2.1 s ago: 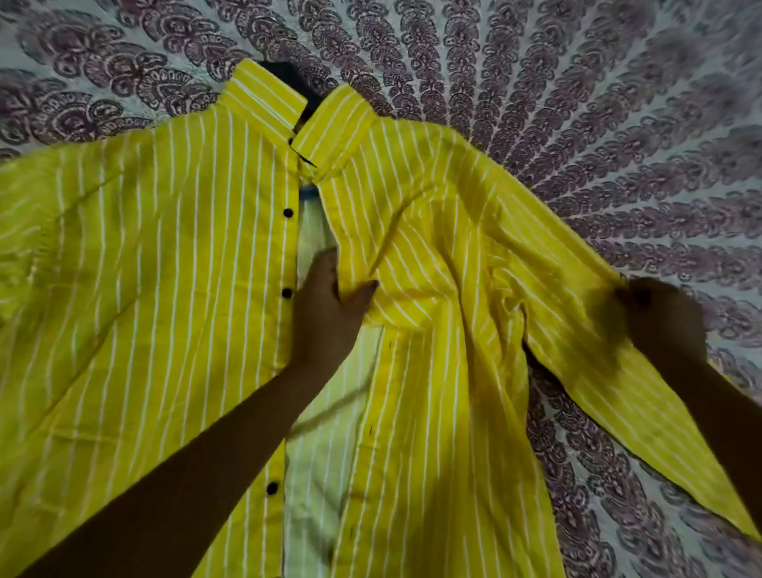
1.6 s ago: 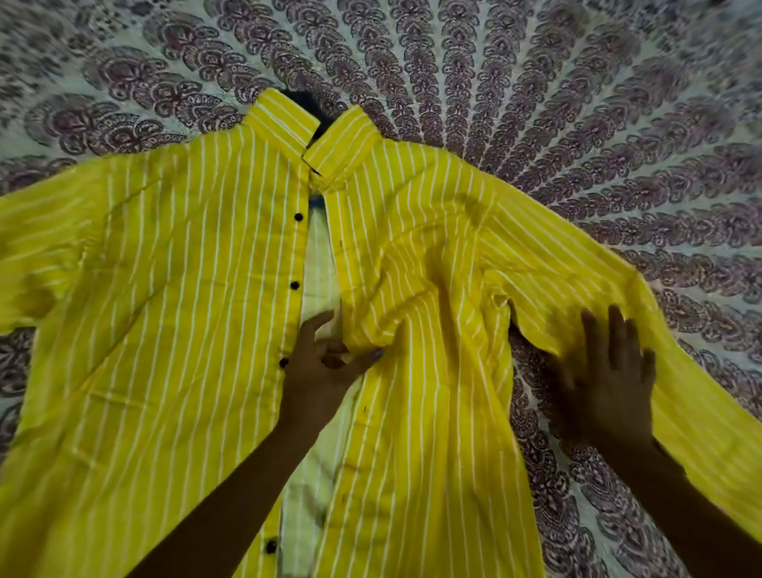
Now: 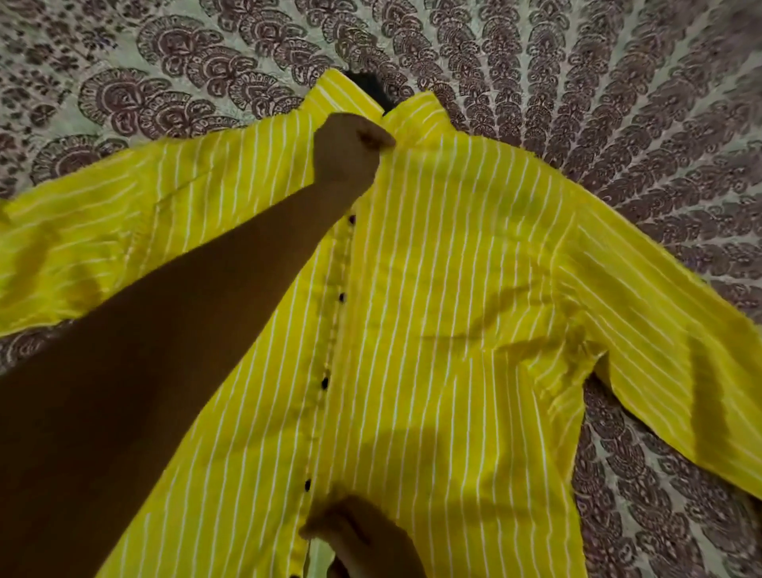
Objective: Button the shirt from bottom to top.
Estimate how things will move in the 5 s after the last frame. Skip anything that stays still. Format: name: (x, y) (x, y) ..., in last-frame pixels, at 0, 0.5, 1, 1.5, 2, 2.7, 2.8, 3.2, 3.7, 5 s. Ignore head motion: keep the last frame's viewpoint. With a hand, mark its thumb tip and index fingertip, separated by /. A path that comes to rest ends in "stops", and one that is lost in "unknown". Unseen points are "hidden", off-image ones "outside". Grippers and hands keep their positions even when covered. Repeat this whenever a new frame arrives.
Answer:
yellow striped shirt: (351, 369) (334, 377) (322, 429) (290, 508) (286, 533) (278, 557) (275, 560) (278, 546) outside (304, 503)
left hand: (363, 150)/(377, 146) (356, 209)/(367, 183) (279, 477)/(303, 452) outside outside outside outside outside outside outside
right hand: (321, 507)/(309, 532) outside/(282, 525) outside outside outside outside outside outside outside outside

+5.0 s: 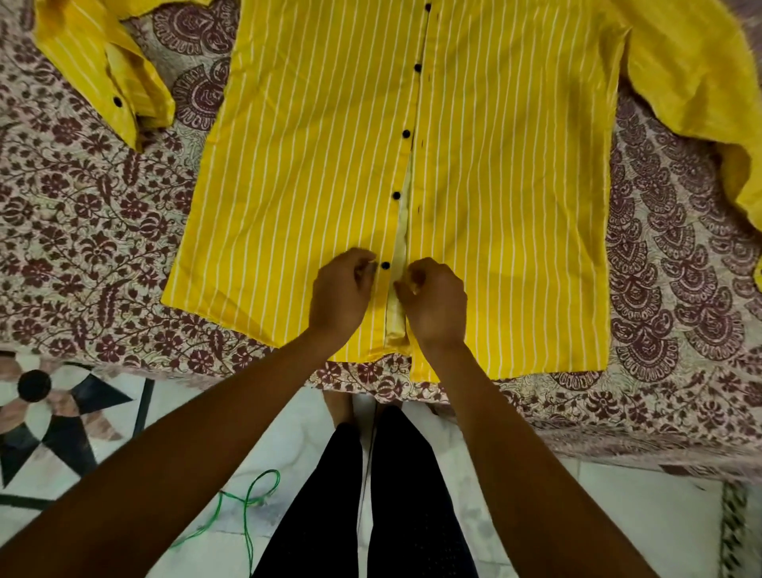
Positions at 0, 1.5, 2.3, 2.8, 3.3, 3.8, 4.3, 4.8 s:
left hand: (373, 264)/(373, 257) (397, 266)/(399, 263) (406, 266)/(408, 256) (406, 270)/(409, 262) (404, 269)/(409, 258) (402, 273)/(398, 263) (397, 272)/(388, 256) (393, 261)/(393, 243)
right hand: (400, 281)/(408, 273) (455, 307)/(438, 290) (430, 273)/(435, 279) (422, 266)/(425, 263) (421, 277)/(411, 279) (413, 277)/(410, 273) (419, 273)/(420, 264) (408, 268)/(414, 256)

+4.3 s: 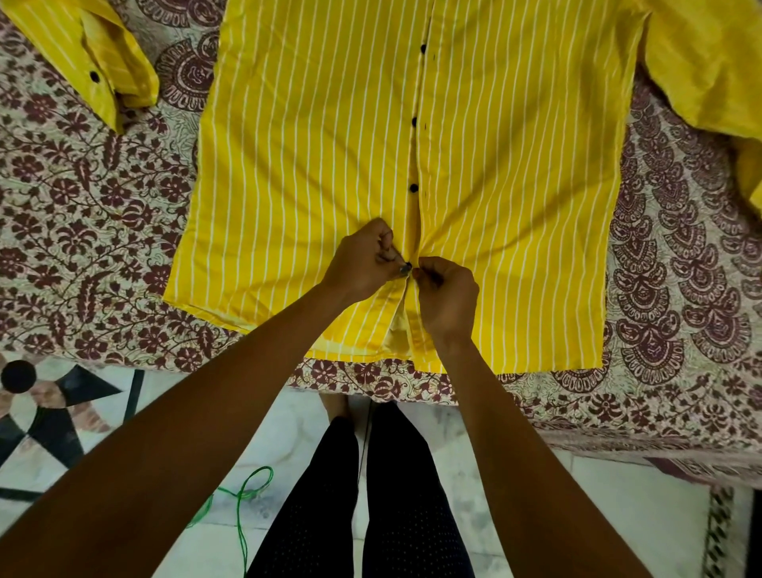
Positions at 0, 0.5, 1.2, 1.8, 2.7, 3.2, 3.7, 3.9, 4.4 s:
yellow striped shirt: (420, 119) (419, 121) (424, 123) (425, 121) (426, 106) (425, 106) (426, 109) (425, 110) (425, 103)
left hand: (397, 267)/(389, 250) (393, 256)/(394, 237) (423, 256)/(421, 242) (433, 229)/(440, 230) (443, 207)/(438, 209) (453, 222)/(446, 225) (442, 207)/(440, 207) (437, 209)/(438, 210) (429, 208)/(434, 210)
right hand: (420, 269)/(421, 259) (409, 264)/(415, 250) (431, 253)/(433, 244) (444, 246)/(438, 241) (448, 220)/(469, 214) (459, 227)/(452, 219) (458, 213)/(450, 206) (455, 217)/(446, 213) (463, 215)/(457, 201)

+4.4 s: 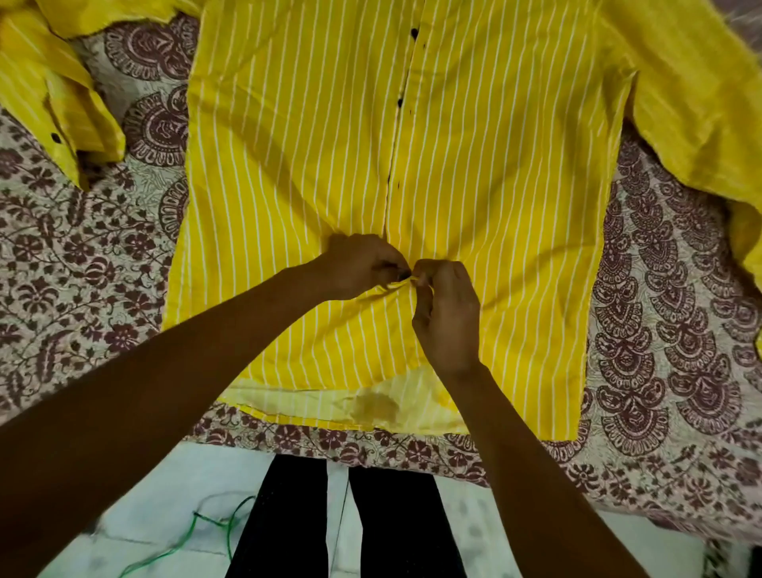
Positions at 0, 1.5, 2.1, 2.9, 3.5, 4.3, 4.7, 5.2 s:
left hand: (402, 269)/(408, 269) (174, 373)/(193, 365) (338, 306)/(340, 297) (366, 239)/(376, 240) (376, 251)/(383, 250) (377, 255)/(380, 245) (384, 249)/(373, 242) (365, 246)/(357, 231)
right hand: (435, 281)/(424, 274) (333, 369)/(357, 365) (319, 429)/(324, 420) (387, 261)/(388, 255) (395, 264)/(394, 255) (391, 262)/(412, 248) (380, 253)/(415, 247) (379, 257)/(407, 247)

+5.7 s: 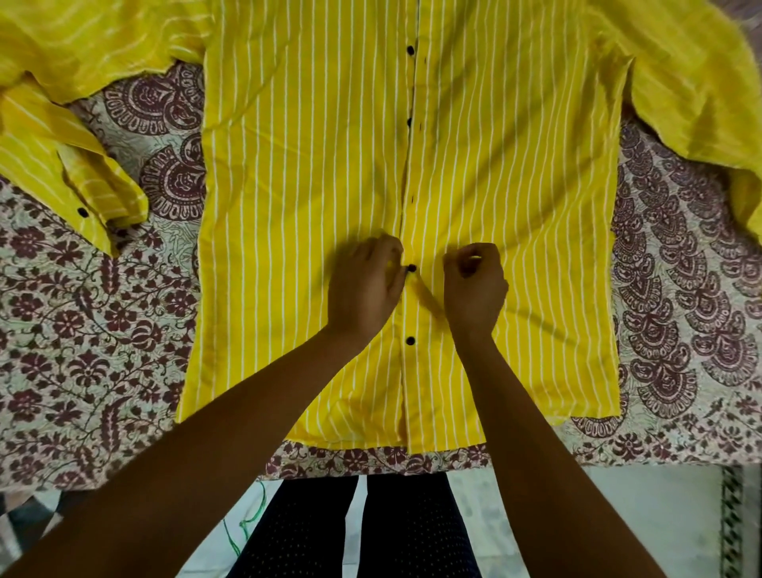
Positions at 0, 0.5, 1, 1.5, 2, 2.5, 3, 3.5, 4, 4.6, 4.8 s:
left hand: (403, 265)/(396, 250) (359, 303)/(340, 248) (391, 191)/(397, 176) (411, 198)/(413, 196) (412, 204)/(408, 198) (411, 203)/(408, 196) (412, 190)/(402, 197) (402, 201)/(393, 194) (374, 145)/(376, 137) (420, 128)/(409, 116) (416, 121)/(410, 124)
right hand: (449, 256)/(456, 255) (531, 279)/(584, 280) (401, 194)/(413, 190) (432, 211)/(443, 197) (427, 204)/(442, 182) (426, 206)/(447, 187) (410, 201)/(447, 183) (418, 204)/(447, 201) (425, 148)/(428, 142) (434, 137)/(436, 133) (436, 136)/(437, 130)

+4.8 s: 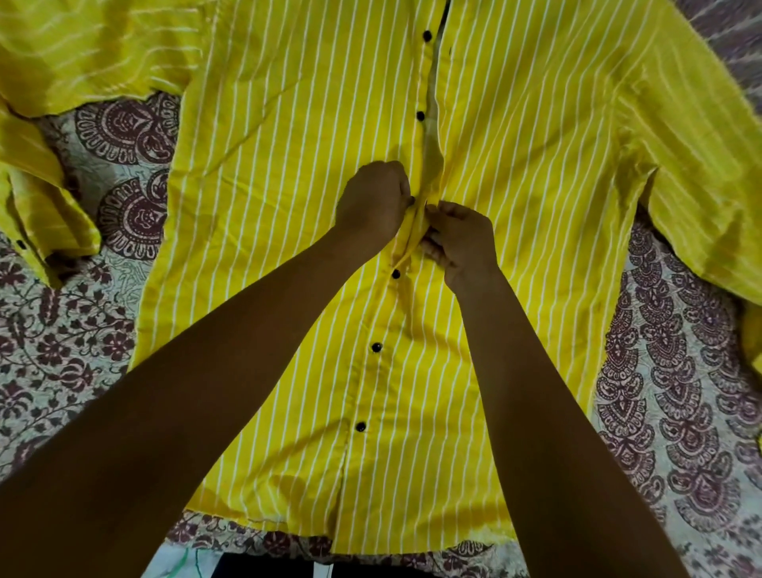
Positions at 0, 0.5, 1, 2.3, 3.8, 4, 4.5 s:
left hand: (409, 190)/(402, 191) (412, 199)/(413, 199) (409, 199)/(416, 197) (411, 186)/(410, 193) (408, 190)/(399, 188) (401, 193)/(378, 183) (399, 192)/(403, 173)
right hand: (426, 211)/(426, 209) (425, 210)/(422, 203) (430, 212)/(421, 211) (415, 203)/(412, 202) (413, 198)/(414, 194) (407, 203)/(409, 199) (422, 189)/(417, 197)

